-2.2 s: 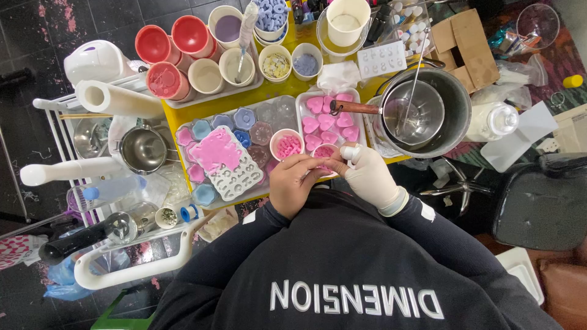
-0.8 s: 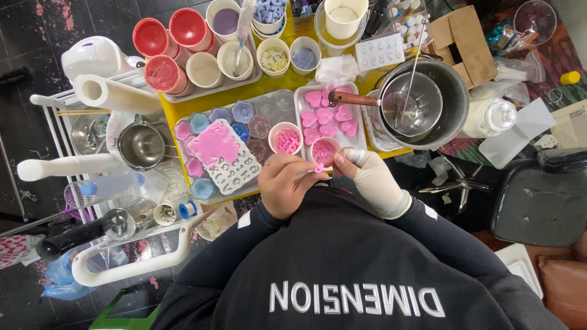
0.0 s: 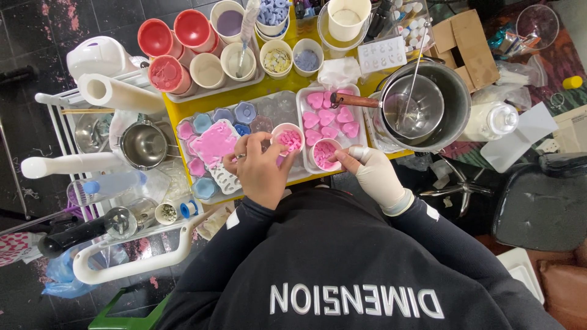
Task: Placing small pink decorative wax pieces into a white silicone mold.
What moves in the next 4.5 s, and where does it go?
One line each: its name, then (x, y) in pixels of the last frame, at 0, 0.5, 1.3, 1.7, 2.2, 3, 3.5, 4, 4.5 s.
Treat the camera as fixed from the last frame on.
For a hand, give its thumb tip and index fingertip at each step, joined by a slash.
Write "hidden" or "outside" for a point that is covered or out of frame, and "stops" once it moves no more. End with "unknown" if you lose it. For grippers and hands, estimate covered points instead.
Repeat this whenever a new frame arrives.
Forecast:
white silicone letter mold with pink wax: (226, 156) (226, 156) (227, 160) (223, 161) (227, 160) (287, 158) (298, 159) (303, 157) (305, 157)
left hand: (296, 154)/(283, 152) (286, 150)/(277, 147) (231, 166)/(184, 149) (231, 166)/(176, 144) (218, 158)/(193, 139) (262, 154)/(264, 134) (277, 154)/(278, 135) (282, 154)/(283, 137) (283, 153)/(288, 139)
right hand: (338, 155)/(332, 161) (329, 162)/(328, 162) (322, 163)/(329, 155) (322, 164)/(331, 158) (326, 162)/(333, 157) (299, 188)/(303, 141) (306, 180)/(314, 140) (303, 175)/(301, 159) (305, 175)/(308, 164)

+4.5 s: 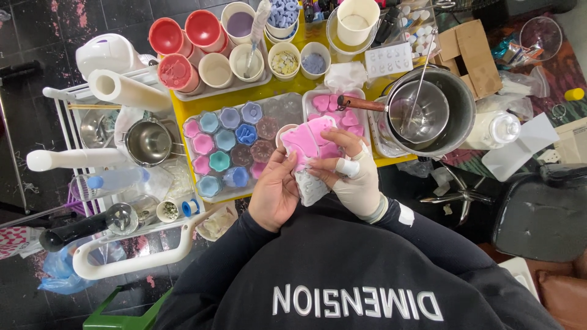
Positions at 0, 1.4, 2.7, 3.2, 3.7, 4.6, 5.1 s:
white silicone letter mold with pink wax: (311, 158) (286, 148) (310, 161) (311, 154) (311, 157) (309, 153) (288, 149)
left hand: (288, 153)/(294, 139) (258, 146)/(260, 134) (288, 154)/(291, 141) (283, 150)/(288, 138) (284, 148)/(296, 136) (290, 149)/(299, 132) (258, 143)/(270, 128)
right hand: (311, 176)/(314, 164) (342, 161)/(346, 155) (318, 167)/(318, 160) (316, 177)/(329, 138) (319, 167)/(327, 136) (328, 166)/(327, 131) (345, 156)/(347, 137)

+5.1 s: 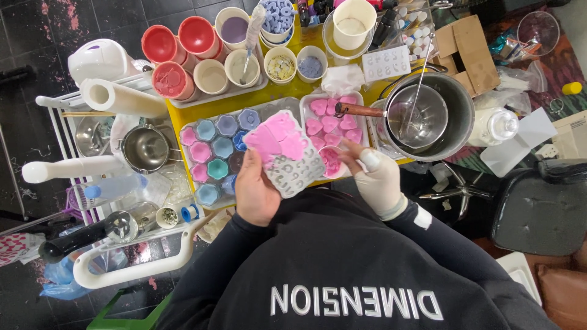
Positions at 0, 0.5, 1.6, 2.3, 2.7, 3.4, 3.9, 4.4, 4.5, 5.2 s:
white silicone letter mold with pink wax: (284, 153) (291, 157) (302, 159) (306, 160) (291, 157) (302, 162) (303, 165) (304, 163) (304, 164) (231, 161)
left hand: (254, 148)/(266, 132) (261, 153)/(275, 138) (282, 158)/(293, 139) (274, 158)/(286, 142) (259, 156)/(272, 138) (273, 159)/(287, 145) (276, 159)/(288, 146) (280, 158)/(292, 144) (280, 157)/(293, 142) (198, 152)/(213, 137)
right hand: (341, 159)/(343, 140) (331, 160)/(331, 151) (316, 162)/(317, 133) (341, 143)/(339, 120) (341, 155)/(344, 137) (310, 180)/(313, 146) (312, 175)/(316, 148) (319, 166)/(318, 144) (320, 166)/(319, 145) (345, 148)/(338, 155)

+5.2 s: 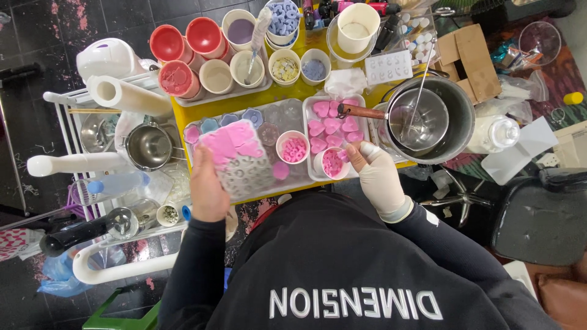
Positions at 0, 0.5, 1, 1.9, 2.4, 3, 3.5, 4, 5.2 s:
small pink wax letter: (343, 155) (338, 159) (336, 161) (335, 168) (337, 165) (335, 164) (336, 162) (334, 161) (333, 166)
left hand: (203, 149)/(218, 135) (218, 147)/(192, 140) (232, 143)/(214, 135) (337, 174)/(335, 163) (335, 173)/(334, 157) (334, 172)/(335, 155) (333, 169)/(333, 155) (333, 169)/(330, 154) (333, 171)/(332, 165)
right hand: (349, 148)/(342, 155) (341, 153)/(341, 163) (338, 156)/(339, 164) (337, 164)/(337, 167) (344, 158)/(342, 164) (341, 162)/(335, 167) (344, 157)/(337, 163) (347, 158)/(338, 160) (335, 168)/(340, 166)

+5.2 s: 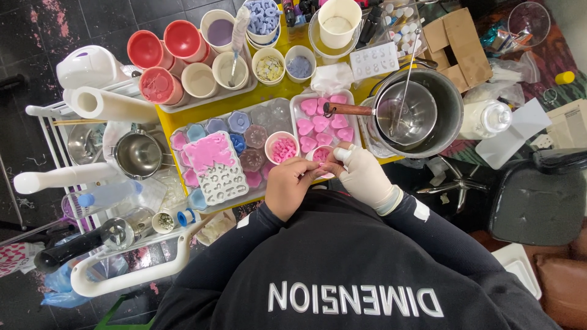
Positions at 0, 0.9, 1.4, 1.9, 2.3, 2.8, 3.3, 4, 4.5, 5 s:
left hand: (321, 171)/(319, 165) (310, 155)/(317, 156) (314, 156)/(319, 154) (320, 165)/(317, 162) (319, 163)/(316, 162) (319, 162)/(316, 160) (317, 159)/(316, 162) (317, 163)/(315, 166) stops
right hand: (322, 168)/(328, 165) (323, 163)/(322, 151) (323, 156)/(324, 158) (321, 161)/(327, 160) (322, 159)/(327, 157) (325, 159)/(331, 160) (325, 158)/(329, 155) (320, 163)/(326, 162) (320, 161)/(327, 161) (325, 166)/(333, 162)

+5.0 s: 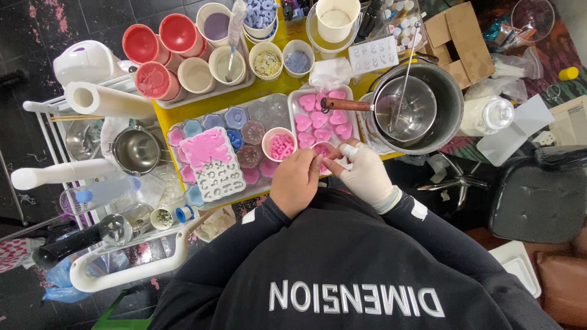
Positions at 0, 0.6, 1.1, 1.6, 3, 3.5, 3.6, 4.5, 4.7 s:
white silicone letter mold with pink wax: (212, 164) (212, 164) (210, 163) (212, 165) (307, 158) (317, 159) (313, 156) (287, 135) (298, 135)
left hand: (321, 159)/(314, 161) (292, 156)/(286, 156) (244, 177)/(182, 157) (212, 163)/(155, 156) (278, 147)/(291, 136) (289, 144)/(310, 137) (281, 144)/(297, 133) (267, 146)/(273, 135) (281, 152)/(286, 141)
right hand: (325, 163)/(332, 160) (325, 159)/(335, 160) (319, 162)/(323, 156) (321, 163)/(327, 158) (309, 184)/(308, 175) (321, 181)/(325, 179) (322, 182)/(330, 174) (330, 158)/(335, 156) (323, 167)/(327, 157)

